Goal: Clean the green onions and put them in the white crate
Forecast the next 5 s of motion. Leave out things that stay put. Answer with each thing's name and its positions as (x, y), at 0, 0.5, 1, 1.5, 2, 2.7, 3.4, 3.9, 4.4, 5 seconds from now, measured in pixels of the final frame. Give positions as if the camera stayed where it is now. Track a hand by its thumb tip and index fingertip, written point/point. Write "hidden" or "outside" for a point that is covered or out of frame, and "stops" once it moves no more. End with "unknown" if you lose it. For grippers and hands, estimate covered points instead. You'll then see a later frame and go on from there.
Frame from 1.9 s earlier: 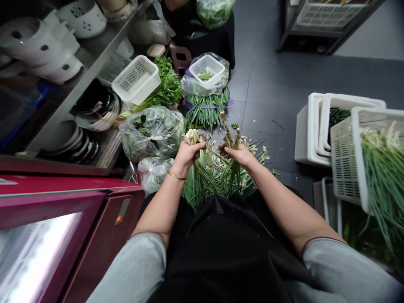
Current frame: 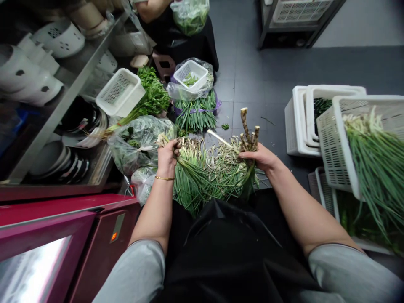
bunch of peeled green onions: (169, 149) (197, 154) (178, 153) (199, 157) (199, 159) (197, 158) (198, 159) (162, 157) (153, 162) (182, 174)
bunch of unpeeled green onions: (249, 148) (223, 153) (266, 129) (222, 147) (222, 149) (217, 153) (222, 150) (224, 148) (205, 165) (211, 159)
left hand: (178, 139)/(176, 142) (212, 152)/(208, 153) (192, 151)/(190, 149) (215, 161)/(207, 160) (215, 164)/(207, 162) (211, 159)/(206, 159) (211, 157)/(208, 156) (177, 151)/(181, 148) (163, 158)/(166, 164) (203, 174)/(200, 165)
right hand: (238, 156)/(242, 152) (210, 156)/(212, 156) (255, 125)/(256, 129) (209, 153)/(214, 152) (209, 153)/(215, 154) (207, 158)/(217, 161) (210, 150)/(214, 155) (222, 155)/(224, 153) (202, 170)/(205, 171) (192, 165)/(196, 155)

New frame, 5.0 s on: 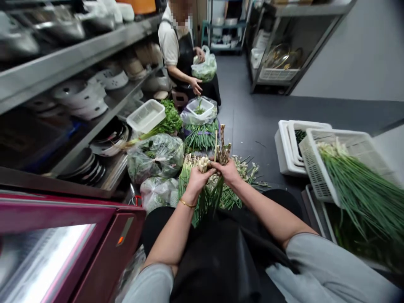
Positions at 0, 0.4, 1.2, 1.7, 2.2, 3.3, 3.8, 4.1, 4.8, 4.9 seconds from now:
bunch of peeled green onions: (203, 169) (212, 189) (214, 193) (218, 188) (216, 180) (210, 185) (206, 184) (198, 181) (203, 176) (203, 176)
bunch of unpeeled green onions: (223, 160) (264, 160) (259, 164) (252, 159) (231, 163) (224, 168) (225, 173) (234, 173) stops
left hand: (218, 168)/(215, 165) (229, 194)/(221, 194) (225, 187)/(224, 184) (239, 186)/(231, 181) (233, 184)/(227, 183) (229, 188)/(222, 184) (224, 179)/(213, 177) (210, 172)/(208, 173) (218, 168)/(211, 166) (219, 170)/(211, 169)
right hand: (211, 163)/(211, 158) (254, 154)/(254, 157) (246, 165)/(240, 164) (240, 158)/(238, 163) (229, 167)/(231, 171) (217, 178)/(218, 176) (219, 175)/(221, 178) (224, 183)/(230, 181) (221, 186)/(217, 180) (221, 183)/(217, 179)

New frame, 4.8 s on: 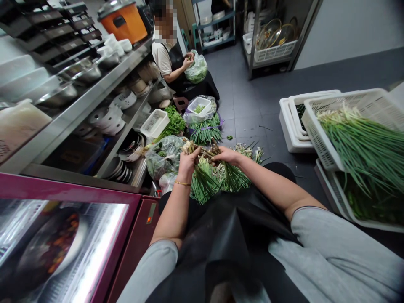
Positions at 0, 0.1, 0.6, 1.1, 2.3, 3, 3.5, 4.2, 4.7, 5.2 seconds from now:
bunch of peeled green onions: (193, 156) (193, 156) (185, 149) (195, 147) (173, 155) (197, 155) (202, 151) (201, 151) (202, 150) (203, 156)
bunch of unpeeled green onions: (216, 152) (217, 151) (221, 146) (217, 143) (213, 159) (220, 140) (217, 140) (235, 129) (219, 139) (224, 137)
left hand: (202, 147)/(200, 148) (203, 148)/(200, 150) (195, 144)/(193, 145) (203, 140)/(202, 139) (179, 152)/(180, 153) (207, 151)/(206, 153) (210, 147)/(211, 148) (209, 150)/(210, 152) stops
right hand: (208, 161)/(206, 158) (208, 159)/(206, 157) (215, 149)/(213, 147) (210, 146)/(210, 145) (208, 159)/(211, 159) (211, 145)/(212, 146) (208, 143)/(212, 147) (228, 128)/(229, 131) (211, 141)/(216, 143) (219, 139)/(222, 141)

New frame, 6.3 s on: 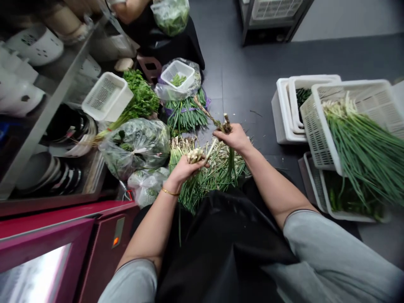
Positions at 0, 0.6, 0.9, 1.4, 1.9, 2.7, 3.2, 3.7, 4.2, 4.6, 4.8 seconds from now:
bunch of peeled green onions: (195, 161) (164, 152) (167, 153) (175, 152) (184, 159) (185, 158) (185, 158) (181, 156) (184, 156) (185, 158) (186, 159)
bunch of unpeeled green onions: (226, 131) (208, 149) (207, 149) (204, 151) (226, 133) (209, 146) (210, 148) (207, 151) (212, 144) (209, 147) (206, 148)
left hand: (209, 164)/(208, 159) (171, 142)/(174, 144) (181, 146)/(179, 146) (188, 147)/(189, 145) (198, 161)/(194, 158) (198, 160)/(197, 154) (200, 160)/(196, 157) (195, 155)/(193, 152) (196, 155)/(195, 153) (199, 159)/(195, 156) (200, 159)/(195, 158)
right hand: (209, 136)/(215, 139) (198, 147)/(195, 151) (197, 148)/(195, 149) (193, 158)/(198, 159) (215, 128)/(214, 133) (200, 154)/(204, 156) (200, 154)/(205, 157) (196, 159)/(201, 159) (198, 149)/(201, 150) (199, 152)/(200, 153) (198, 152)/(205, 157)

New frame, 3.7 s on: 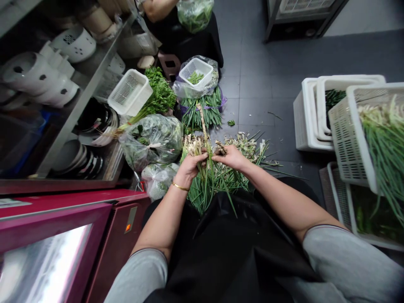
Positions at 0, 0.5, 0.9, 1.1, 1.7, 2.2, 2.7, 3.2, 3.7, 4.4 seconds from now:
bunch of peeled green onions: (196, 155) (198, 155) (200, 157) (200, 158) (199, 159) (203, 161) (203, 161) (201, 162) (201, 163) (203, 160)
bunch of unpeeled green onions: (222, 151) (228, 145) (224, 148) (222, 148) (239, 137) (245, 134) (249, 133) (229, 145) (229, 147) (233, 143)
left hand: (210, 155)/(208, 151) (211, 155)/(210, 153) (214, 159)/(210, 155) (214, 159)/(209, 157) (213, 162)/(208, 159) (218, 164)/(211, 162) (216, 164)/(212, 162) (213, 164)/(212, 164) (212, 167)/(214, 168) (218, 164)/(217, 158)
right hand: (211, 159)/(215, 159) (213, 149)/(216, 150) (213, 152)/(214, 153) (213, 152)/(219, 157) (223, 137)/(225, 142) (231, 130)/(233, 137) (234, 136)/(241, 139) (216, 148)/(218, 151) (217, 152)/(220, 155) (232, 140)/(233, 138)

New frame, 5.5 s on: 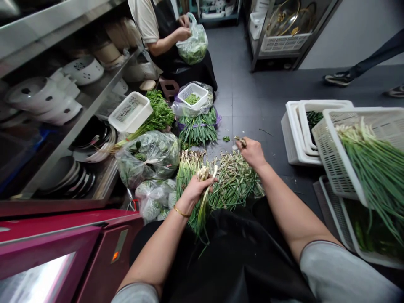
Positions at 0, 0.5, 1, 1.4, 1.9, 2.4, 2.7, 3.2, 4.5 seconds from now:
bunch of peeled green onions: (202, 179) (189, 175) (198, 177) (206, 176) (192, 177) (194, 176) (190, 174) (193, 175) (181, 168)
bunch of unpeeled green onions: (242, 143) (238, 147) (221, 166) (220, 170) (227, 155) (238, 147) (246, 142) (247, 140) (228, 159)
left hand: (217, 179)/(215, 180) (201, 173)/(195, 176) (213, 178)/(210, 174) (217, 181)/(213, 175) (205, 174)/(202, 172) (208, 177)/(204, 174) (204, 176)/(201, 174) (206, 178)/(203, 176) (195, 169)/(189, 167)
right hand: (235, 146)/(237, 145) (230, 146)/(229, 149) (210, 155)/(205, 162) (215, 150)/(208, 157) (210, 158)/(212, 158) (225, 142)/(226, 151) (232, 140)/(236, 147) (229, 140)/(234, 148) (221, 156)/(223, 164)

